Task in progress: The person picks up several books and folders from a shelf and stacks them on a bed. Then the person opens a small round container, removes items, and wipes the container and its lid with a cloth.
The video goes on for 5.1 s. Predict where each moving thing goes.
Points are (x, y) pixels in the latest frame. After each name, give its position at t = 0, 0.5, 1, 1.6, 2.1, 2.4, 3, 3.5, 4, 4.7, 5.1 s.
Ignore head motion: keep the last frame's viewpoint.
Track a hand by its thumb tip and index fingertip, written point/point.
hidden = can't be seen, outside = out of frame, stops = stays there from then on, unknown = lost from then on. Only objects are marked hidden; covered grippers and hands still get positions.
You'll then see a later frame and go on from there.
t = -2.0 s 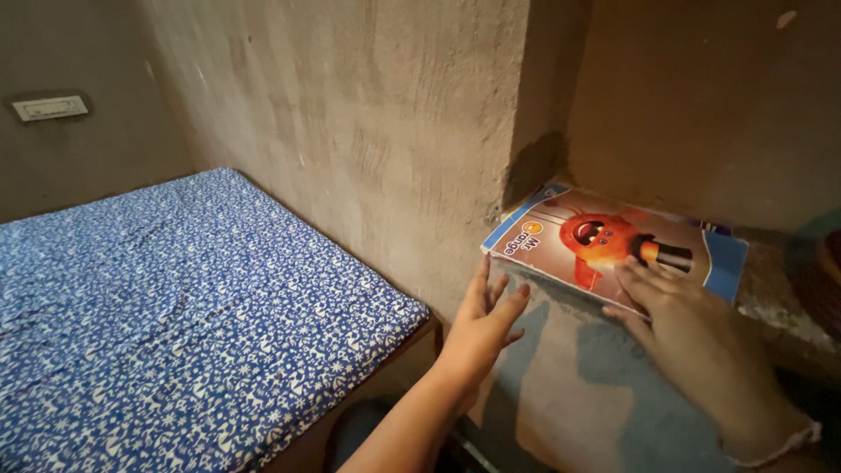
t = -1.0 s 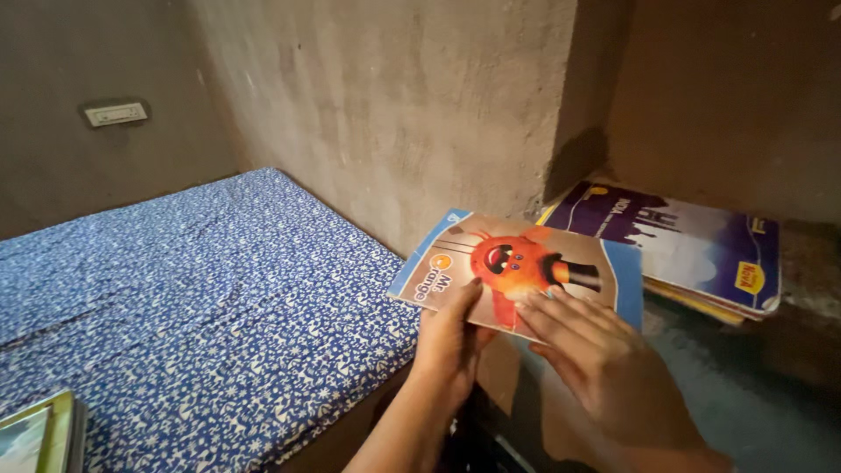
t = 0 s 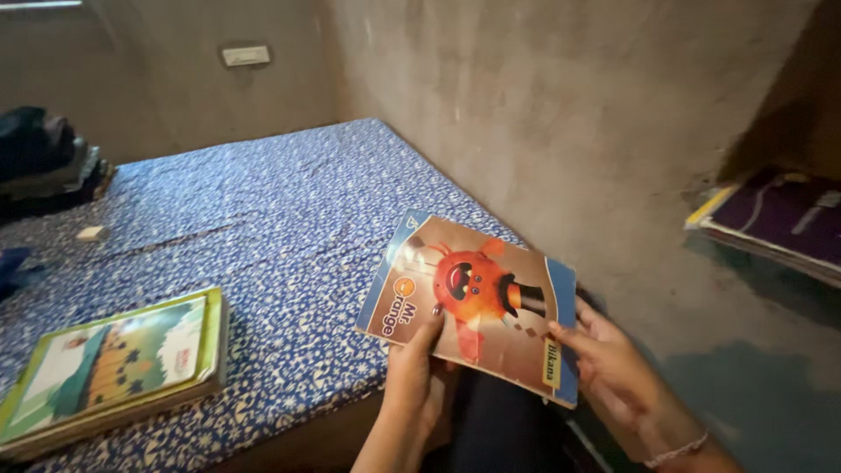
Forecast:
Mr. Orange cartoon notebook: (473, 300) (404, 334) (315, 363) (196, 402) (157, 393) (151, 392) (148, 373) (132, 359) (121, 353) (118, 359) (118, 359)
left hand: (438, 310)/(430, 295) (358, 351)/(362, 334) (259, 401)/(260, 372) (145, 458)/(139, 427) (126, 453)/(103, 431) (131, 455)/(106, 436) (133, 459)/(115, 445) (125, 463)/(105, 448) (126, 465)/(108, 449) (144, 457)/(132, 431) (168, 460)/(151, 430)
right hand: (556, 326)/(547, 297) (482, 341)/(464, 331) (392, 343)/(382, 337) (276, 398)/(272, 376) (241, 385)/(238, 359) (238, 381)/(232, 372) (226, 377)/(217, 363) (200, 374)/(201, 357) (188, 373)/(179, 349) (241, 360)/(249, 321) (280, 318)/(283, 277)

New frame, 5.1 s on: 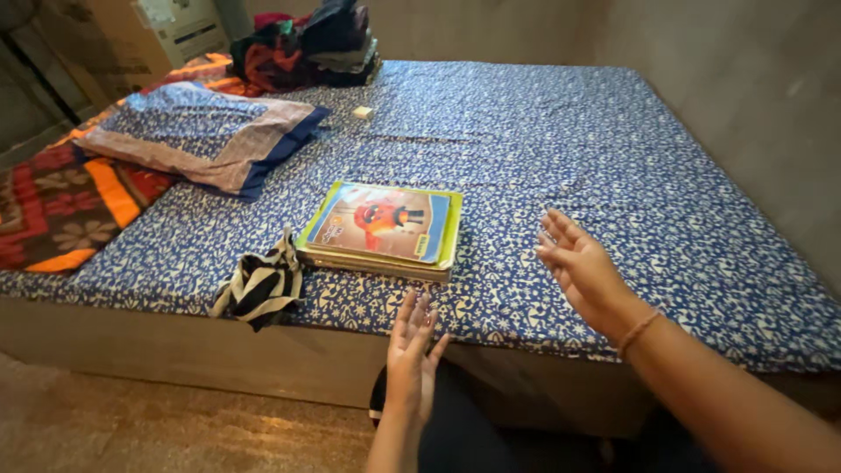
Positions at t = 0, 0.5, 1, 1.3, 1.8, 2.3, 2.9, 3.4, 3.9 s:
left hand: (425, 322)/(410, 292) (523, 280)/(506, 241) (807, 255)/(771, 203) outside outside outside outside outside outside
right hand: (544, 250)/(550, 213) (699, 247)/(701, 206) outside outside outside unknown

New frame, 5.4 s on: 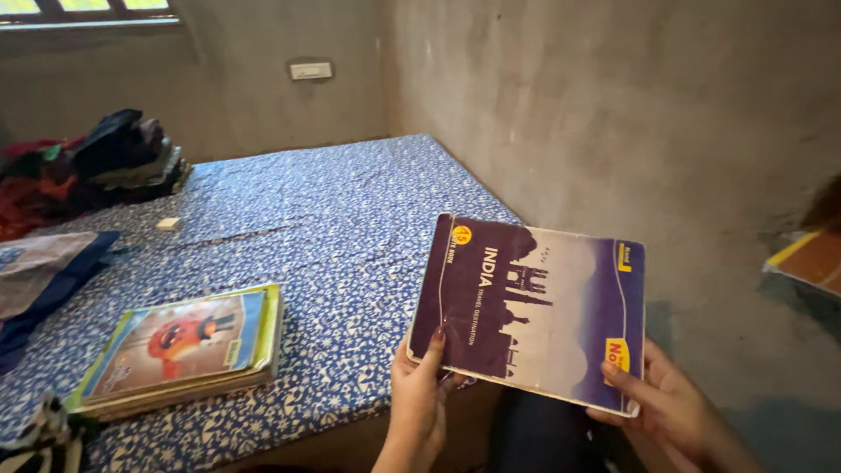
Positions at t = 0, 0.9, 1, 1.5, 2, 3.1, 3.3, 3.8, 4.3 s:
purple India notebook: (530, 309) (370, 342) (362, 345) (316, 358) (241, 349) (194, 330) (193, 330) (198, 324) (198, 324)
left hand: (440, 331)/(439, 319) (290, 388)/(288, 378) (284, 392)/(283, 383) (231, 417)/(233, 404) (170, 433)/(172, 401) (129, 447)/(157, 414) (128, 448)/(156, 415) (131, 443)/(161, 413) (161, 436)/(186, 402)
right hand: (607, 361)/(604, 338) (444, 371)/(437, 346) (436, 372)/(427, 350) (396, 374)/(385, 367) (321, 363)/(314, 360) (247, 335)/(244, 333) (247, 333)/(247, 331) (242, 339)/(258, 325) (263, 328)/(268, 328)

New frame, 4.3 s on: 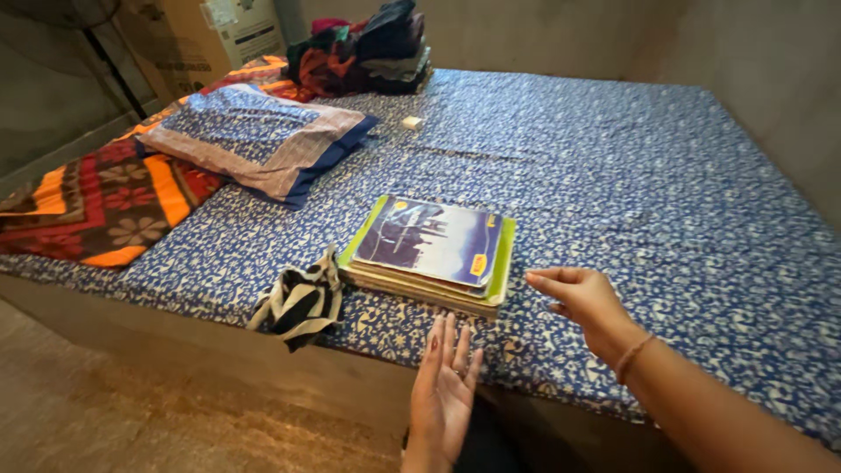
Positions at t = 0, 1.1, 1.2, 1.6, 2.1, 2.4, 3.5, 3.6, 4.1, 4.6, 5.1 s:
left hand: (430, 343)/(442, 316) (824, 396)/(802, 340) outside outside outside outside outside outside outside outside outside
right hand: (533, 279)/(530, 278) outside outside outside unknown

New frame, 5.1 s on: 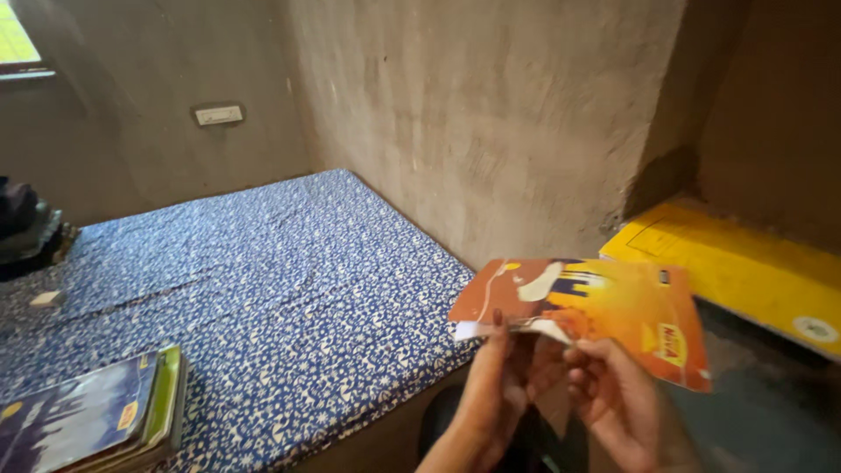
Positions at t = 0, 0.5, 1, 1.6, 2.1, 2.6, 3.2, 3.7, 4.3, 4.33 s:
orange Nova notebook: (581, 310) (482, 334) (393, 359) (286, 390) (217, 427) (189, 445) (137, 462) outside (100, 472) (100, 472)
left hand: (494, 321)/(538, 311) (441, 360)/(454, 341) (363, 392)/(369, 369) (259, 439)/(268, 420) outside/(186, 459) outside outside outside outside outside
right hand: (591, 348)/(584, 344) (509, 386)/(496, 387) (488, 365)/(468, 366) (382, 380)/(373, 364) (319, 399)/(314, 394) (300, 413)/(298, 403) (256, 419)/(254, 412) (237, 426)/(238, 421) (244, 429)/(251, 405) (244, 429)/(251, 406)

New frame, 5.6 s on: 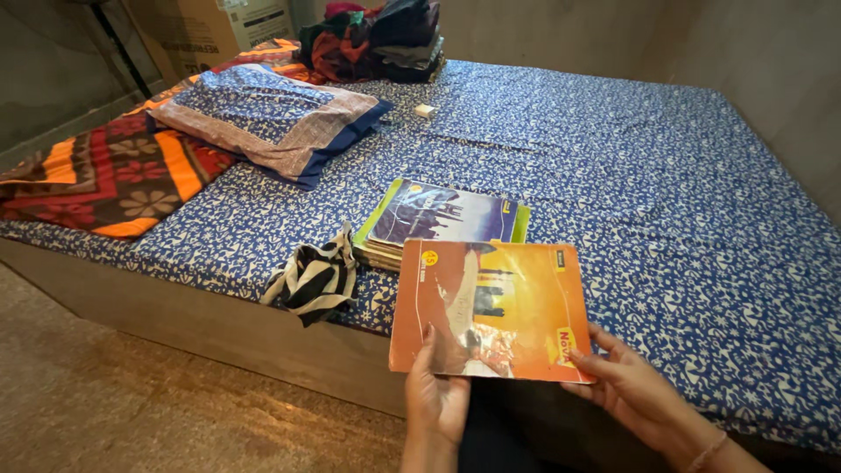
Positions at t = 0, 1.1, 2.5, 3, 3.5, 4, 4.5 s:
orange Nova notebook: (490, 309) (447, 223) stops
left hand: (427, 333)/(432, 318) (406, 326)/(407, 298) (400, 327)/(405, 302) (399, 330)/(403, 303) (400, 326)/(402, 301) (410, 330)/(412, 303) (463, 355)/(463, 322)
right hand: (578, 352)/(566, 328) (504, 256)/(498, 246) (509, 281)/(521, 261) (538, 319)/(502, 274) (530, 311)/(498, 281) (540, 331)/(523, 278) (678, 343)/(676, 278)

